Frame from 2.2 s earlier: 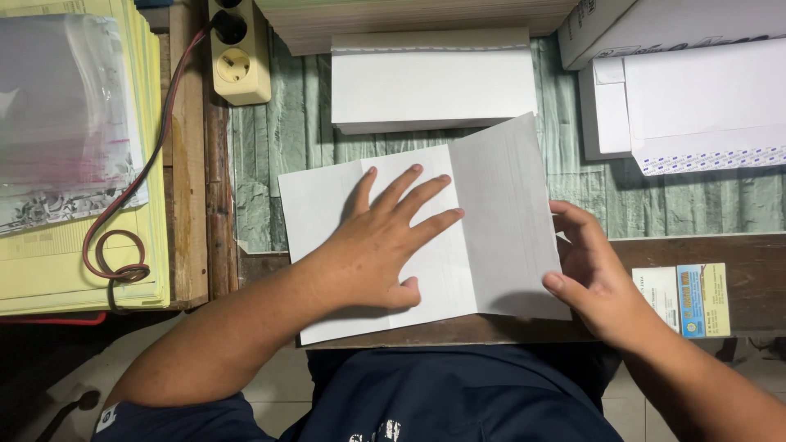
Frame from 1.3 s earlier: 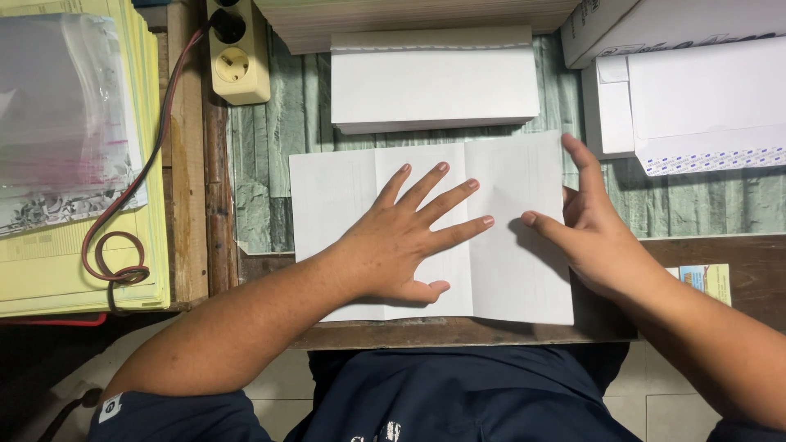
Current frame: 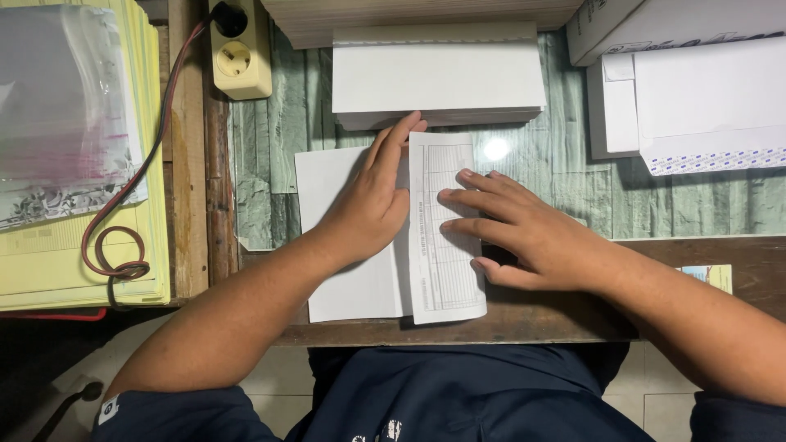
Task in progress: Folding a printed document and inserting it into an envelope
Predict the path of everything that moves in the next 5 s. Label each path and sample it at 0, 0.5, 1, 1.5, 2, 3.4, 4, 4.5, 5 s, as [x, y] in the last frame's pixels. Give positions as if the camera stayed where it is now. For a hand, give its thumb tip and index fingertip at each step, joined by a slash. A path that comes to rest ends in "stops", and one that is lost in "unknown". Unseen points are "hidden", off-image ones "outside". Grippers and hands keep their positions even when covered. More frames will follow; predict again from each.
left hand: [393, 189]/[418, 118] [409, 195]/[434, 137] [446, 217]/[432, 122] [444, 214]/[438, 165] [443, 264]/[446, 162] [448, 276]/[433, 152] [446, 266]/[435, 152] [445, 267]/[434, 153] [444, 276]/[432, 151]
right hand: [475, 260]/[446, 228] [472, 263]/[457, 207] [475, 264]/[464, 197] [466, 264]/[462, 190] [473, 265]/[459, 199] [458, 235]/[464, 162] [467, 268]/[455, 180] [487, 321]/[459, 203] [480, 237]/[475, 153]

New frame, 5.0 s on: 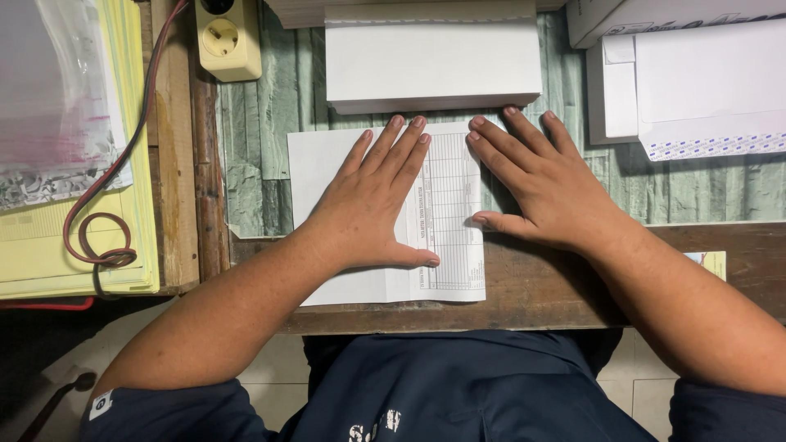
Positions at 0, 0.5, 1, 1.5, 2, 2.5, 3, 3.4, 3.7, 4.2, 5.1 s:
white printed form: [405, 214] [404, 214] [405, 213] [407, 215] [406, 214] [406, 215] [405, 213] [406, 213] [403, 208] [447, 187] [522, 224]
left hand: [438, 264]/[427, 135] [433, 264]/[433, 140] [434, 265]/[432, 137] [432, 265]/[431, 139] [430, 276]/[431, 138] [429, 281]/[431, 137] [428, 282]/[430, 138] [428, 281]/[428, 134] [430, 281]/[424, 125] [444, 269]/[418, 112] [456, 360]/[502, 268]
right hand: [475, 224]/[471, 137] [474, 224]/[470, 138] [461, 248]/[455, 152] [490, 272]/[468, 176] [527, 347]/[481, 293] [480, 204]/[474, 132] [519, 347]/[475, 282] [500, 241]/[495, 173] [464, 218]/[489, 119] [520, 224]/[511, 173] [572, 226]/[564, 235]

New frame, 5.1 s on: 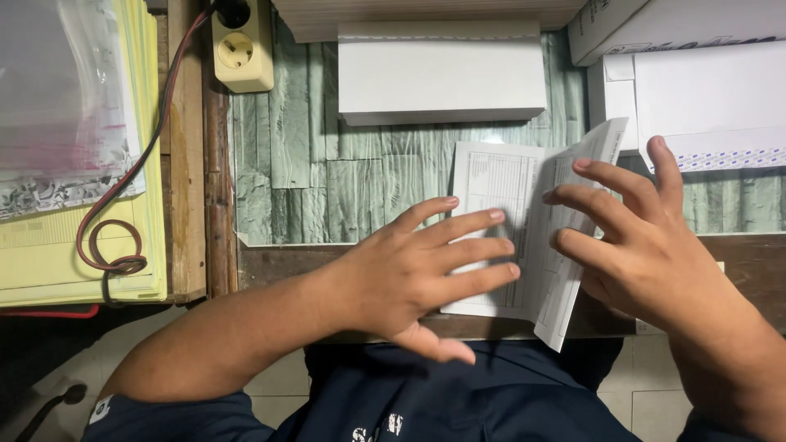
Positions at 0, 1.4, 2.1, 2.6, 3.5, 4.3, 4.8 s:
white printed form: [528, 233] [461, 221] [453, 220] [443, 219] stops
left hand: [469, 366]/[513, 275] [435, 287]/[428, 243] [411, 222]/[434, 148] [432, 224]/[440, 150] [431, 250]/[435, 154] [438, 258]/[442, 156] [438, 262]/[443, 155]
right hand: [577, 236]/[570, 244] [487, 263]/[466, 206] [474, 277]/[450, 222] [454, 281]/[435, 223] [477, 265]/[471, 173] [487, 265]/[482, 173] [489, 265]/[483, 173]

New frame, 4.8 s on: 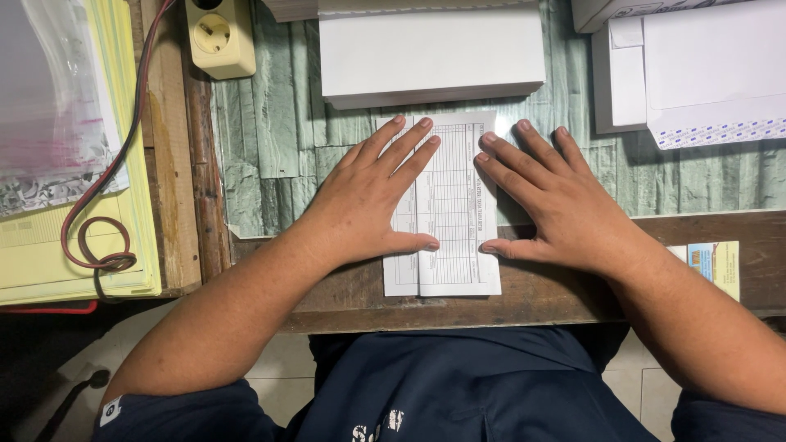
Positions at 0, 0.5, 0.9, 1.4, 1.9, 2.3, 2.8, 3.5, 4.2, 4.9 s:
white printed form: [441, 205] [442, 206] [440, 205] [440, 205] [443, 207] [483, 184] [454, 219] [444, 219] [458, 219] [458, 217]
left hand: [434, 250]/[437, 138] [429, 281]/[434, 137] [428, 287]/[430, 135] [426, 294]/[436, 135] [432, 294]/[438, 128] [447, 233]/[396, 89] [380, 150]/[397, 126] [432, 193]/[400, 183] [460, 246]/[459, 213] [450, 255]/[460, 205]
right hand: [487, 252]/[479, 155] [488, 202]/[484, 126] [528, 319]/[488, 257] [512, 253]/[509, 181] [470, 227]/[528, 112] [535, 197]/[582, 109] [496, 240]/[509, 241] [476, 239]/[481, 190] [481, 237]/[484, 189] [480, 248]/[478, 189]

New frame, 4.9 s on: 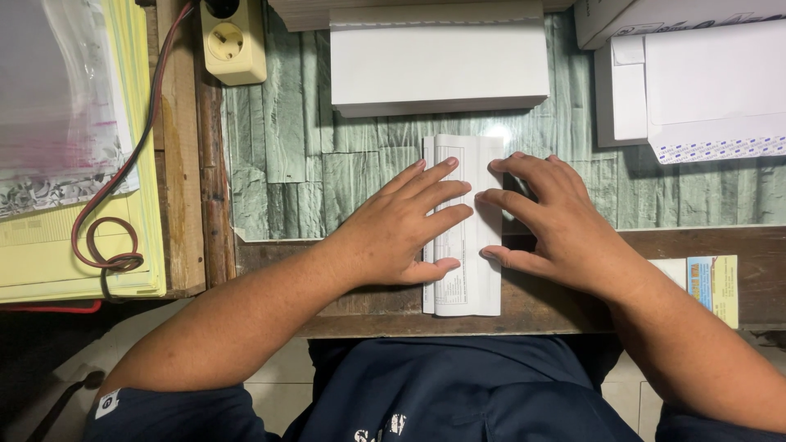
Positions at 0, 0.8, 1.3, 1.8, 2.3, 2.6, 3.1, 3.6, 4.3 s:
white printed form: [463, 226] [463, 226] [464, 226] [462, 228] [462, 230] [461, 230] [462, 231] [465, 231] [461, 246]
white envelope with blue-patterned flap strip: [727, 92] [727, 92] [727, 92] [727, 92] [727, 92] [727, 92] [727, 92] [727, 92] [762, 95]
left hand: [455, 263]/[466, 213] [451, 277]/[468, 215] [447, 308]/[460, 162] [446, 307]/[453, 153] [447, 306]/[444, 150] [443, 316]/[429, 161] [436, 358]/[454, 245] [438, 291]/[451, 278] [451, 220]/[458, 196]
right hand: [484, 257]/[483, 199] [481, 259]/[484, 195] [467, 275]/[470, 172] [462, 280]/[433, 235] [468, 233]/[440, 173] [474, 211]/[437, 162] [475, 210]/[433, 158] [508, 223]/[475, 170] outside

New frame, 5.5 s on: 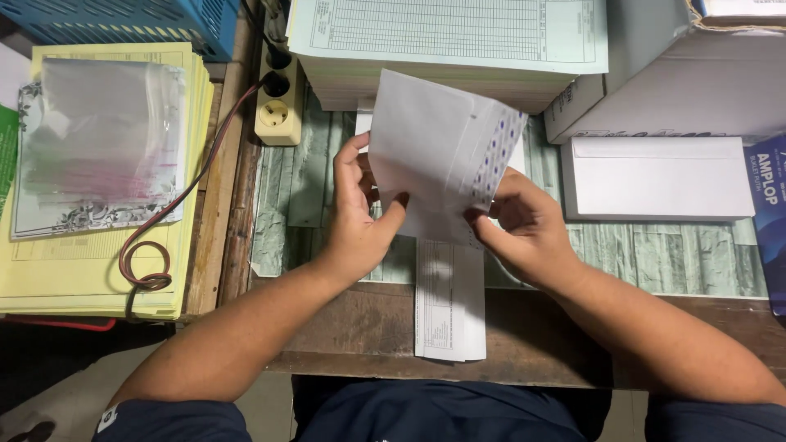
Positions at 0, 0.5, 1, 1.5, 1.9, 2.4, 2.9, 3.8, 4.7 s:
white printed form: [451, 285] [451, 285] [451, 285] [454, 280] [469, 292] [471, 308] [459, 238] [475, 254] [529, 160]
white envelope with blue-patterned flap strip: [440, 160] [414, 187] [416, 178] [390, 167] [400, 169] [395, 163] [366, 143] [370, 142] [364, 139]
left hand: [400, 199]/[368, 143] [447, 248]/[330, 137] [407, 229]/[327, 124] [377, 207]/[335, 95] [384, 202]/[344, 102] [380, 191]/[330, 100] [348, 178]/[275, 84] [355, 176]/[279, 86] [359, 164]/[275, 92]
right hand: [469, 218]/[477, 200] [448, 253]/[460, 250] [464, 220]/[469, 205] [485, 268]/[417, 241] [501, 301]/[476, 231] [504, 344]/[474, 264] [504, 249]/[501, 237] [491, 288]/[484, 230] [552, 183]/[538, 161]

